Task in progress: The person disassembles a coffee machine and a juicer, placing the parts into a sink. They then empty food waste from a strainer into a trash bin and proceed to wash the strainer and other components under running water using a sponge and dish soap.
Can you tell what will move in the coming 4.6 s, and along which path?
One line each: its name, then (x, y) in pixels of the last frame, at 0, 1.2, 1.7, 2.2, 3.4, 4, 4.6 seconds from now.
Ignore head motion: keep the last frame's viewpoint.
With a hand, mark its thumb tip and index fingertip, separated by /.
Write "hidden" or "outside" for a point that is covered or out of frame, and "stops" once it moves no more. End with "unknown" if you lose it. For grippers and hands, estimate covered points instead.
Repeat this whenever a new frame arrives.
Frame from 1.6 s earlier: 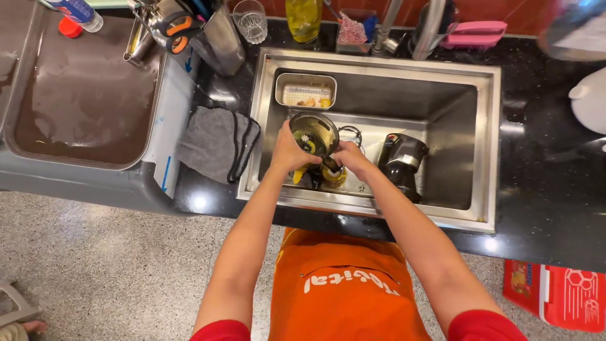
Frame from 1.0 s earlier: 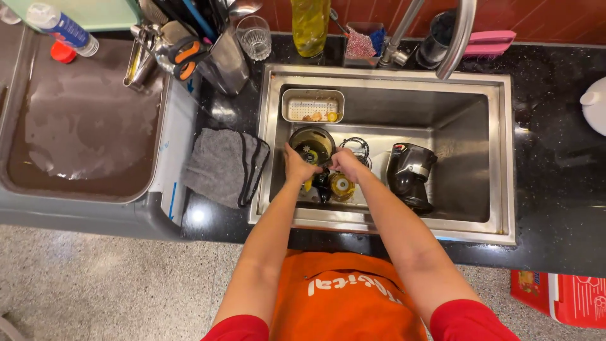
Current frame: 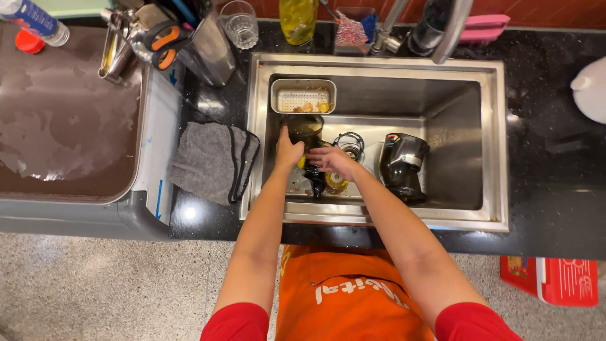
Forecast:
stainless steel cup: hidden outside outside outside (433, 181) (419, 185) (534, 230)
left hand: (301, 141)/(284, 123) outside outside outside (426, 197)/(412, 162) (400, 193)/(410, 165) outside
right hand: (325, 165)/(312, 149) outside outside outside (479, 198)/(470, 196) (488, 209)/(483, 203) outside

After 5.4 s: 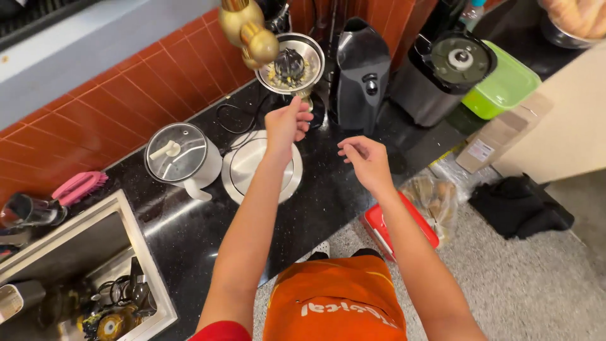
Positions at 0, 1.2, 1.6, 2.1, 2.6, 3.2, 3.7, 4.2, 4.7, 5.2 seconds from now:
round metal juicer strainer: (289, 64) (296, 33) (288, 34) (310, 119) (303, 193) outside outside outside outside outside
clear plastic juicer bowl with spout: (291, 72) (308, 28) (301, 28) (322, 114) (310, 196) outside outside outside outside outside
large black reamer cone: (289, 64) (306, 20) (299, 24) (321, 111) (311, 192) outside outside outside outside outside
left hand: (298, 102)/(308, 110) (304, 49)/(317, 60) (295, 63)/(306, 73) (316, 149)/(327, 161) (316, 231)/(331, 238) outside outside outside outside outside
right hand: (346, 148)/(341, 147) (340, 82)/(334, 79) (341, 81)/(333, 71) (347, 88)/(332, 84) (332, 166)/(319, 159) outside/(200, 339) outside outside outside outside

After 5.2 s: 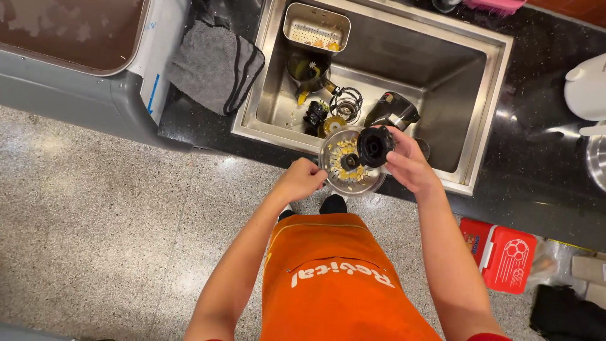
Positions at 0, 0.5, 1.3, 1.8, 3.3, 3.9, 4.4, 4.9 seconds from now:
round metal juicer strainer: (350, 160) (349, 157) (351, 157) (351, 157) (346, 134) (343, 134) (297, 115) (237, 67)
clear plastic juicer bowl with spout: (350, 164) (349, 161) (351, 161) (351, 161) (345, 139) (342, 139) (298, 120) (239, 72)
large black reamer cone: (377, 146) (375, 144) (370, 144) (375, 142) (359, 141) (356, 134) (352, 87) hidden
small black reamer cone: (372, 147) (364, 143) (361, 140) (354, 135) hidden (273, 74) stops
left hand: (324, 175)/(318, 187) (324, 173)/(315, 183) (355, 164)/(353, 162) (342, 153)/(339, 150) (295, 132)/(292, 122) (323, 128)/(326, 132) (273, 119)/(278, 118) (212, 83)/(219, 77)
right hand: (388, 157)/(374, 129) (368, 159)/(372, 128) (358, 159)/(370, 118) (363, 155)/(376, 114) (350, 153)/(361, 118) (346, 148)/(356, 113) (348, 92)/(354, 70) (282, 126)/(286, 105)

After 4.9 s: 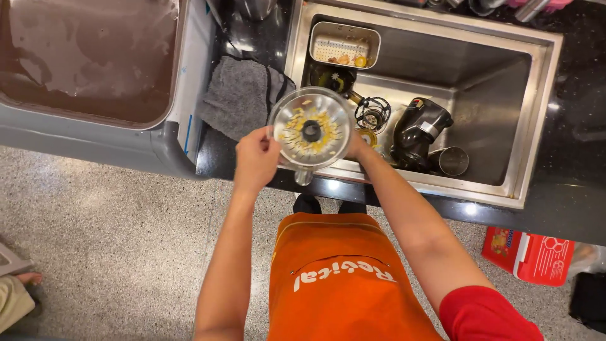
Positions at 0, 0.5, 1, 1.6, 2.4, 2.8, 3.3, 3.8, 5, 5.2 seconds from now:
round metal juicer strainer: (312, 129) (354, 130) (406, 141) (412, 148) (380, 121) (333, 124) (305, 126) (310, 130) (575, 311) outside
clear plastic juicer bowl with spout: (312, 133) (352, 135) (392, 144) (398, 150) (393, 139) (384, 127) (344, 123) (349, 130) (325, 99) (325, 99)
left hand: (275, 139)/(280, 129) (318, 133)/(318, 122) (388, 148)/(391, 121) (398, 160)/(402, 141) (358, 136)/(359, 109) (320, 139)/(317, 111) (302, 143)/(296, 116) (310, 147)/(306, 122) (538, 307)/(577, 308) outside
right hand: (327, 153)/(327, 129) (401, 142)/(382, 135) (421, 162)/(415, 148) (427, 166)/(420, 154) (421, 161)/(412, 148) (413, 149)/(405, 137) (363, 137)/(360, 133) (343, 146)/(353, 145) (541, 316)/(537, 311) outside

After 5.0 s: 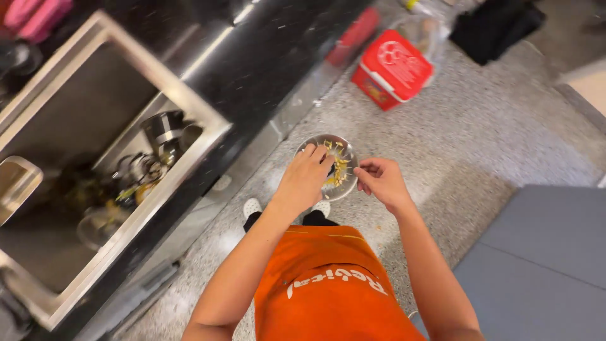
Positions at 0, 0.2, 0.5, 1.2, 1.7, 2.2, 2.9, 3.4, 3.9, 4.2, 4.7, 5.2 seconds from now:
round metal juicer strainer: (328, 168) (390, 147) (437, 124) (450, 22) outside outside outside outside outside outside (379, 37) (377, 43)
stainless steel cabinet door: (279, 128) (279, 128) (279, 128) (325, 63) (346, 34) (357, 70) (359, 110) (360, 125) stops
trash bin with black liner: hidden hidden hidden hidden hidden (350, 2) (350, 2) (330, 14) (332, 14) (343, 39) (350, 44) (348, 47)
left hand: (317, 191)/(331, 161) (382, 163)/(398, 137) (415, 103)/(410, 98) (377, 24)/(372, 26) outside (375, 62)/(379, 70) (391, 96)/(375, 107) (321, 15)/(318, 14) (324, 21)/(326, 26) (353, 63)/(355, 67) (378, 81)/(383, 87) (379, 80)/(382, 85)
right hand: (356, 171)/(355, 169) (411, 157)/(410, 156) (465, 136)/(463, 136) (480, 26)/(479, 28) outside outside outside outside outside outside (390, 45)/(388, 42) (390, 42)/(382, 44)

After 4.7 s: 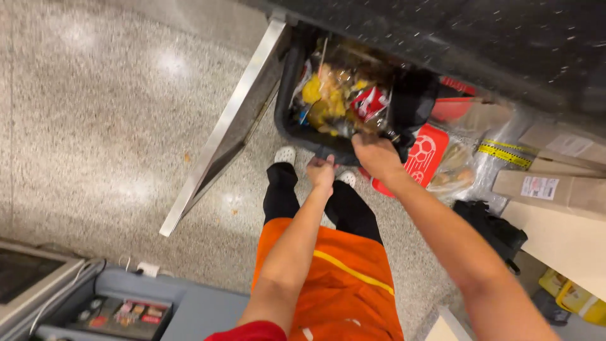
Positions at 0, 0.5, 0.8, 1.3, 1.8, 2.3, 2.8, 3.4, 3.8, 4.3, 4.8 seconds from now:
round metal juicer strainer: (365, 126) (360, 128) (363, 124) (349, 124) (333, 112) (332, 116) (344, 121) (351, 110) (370, 112) (386, 111) (392, 113)
trash bin with black liner: (350, 99) (346, 99) (343, 102) (345, 99) (343, 98) (344, 96) (346, 98) (344, 94) (346, 87) (355, 84) (348, 91)
left hand: (332, 156)/(327, 163) (332, 156)/(327, 161) (329, 156)/(327, 162) (331, 156)/(325, 163) (332, 157)/(328, 157) (332, 156)/(328, 160) (336, 155)/(330, 160) (338, 154)/(331, 154) (336, 135)/(329, 136) (339, 132)/(334, 137) (339, 143)/(330, 151)
right hand: (362, 143)/(363, 139) (365, 143)/(361, 135) (367, 136)/(364, 130) (346, 139)/(339, 133) (344, 131)/(339, 123) (338, 136)/(334, 130) (341, 137)/(339, 132) (378, 111)/(380, 110) (397, 123)/(398, 122) (406, 127)/(410, 128) (408, 133)/(413, 135)

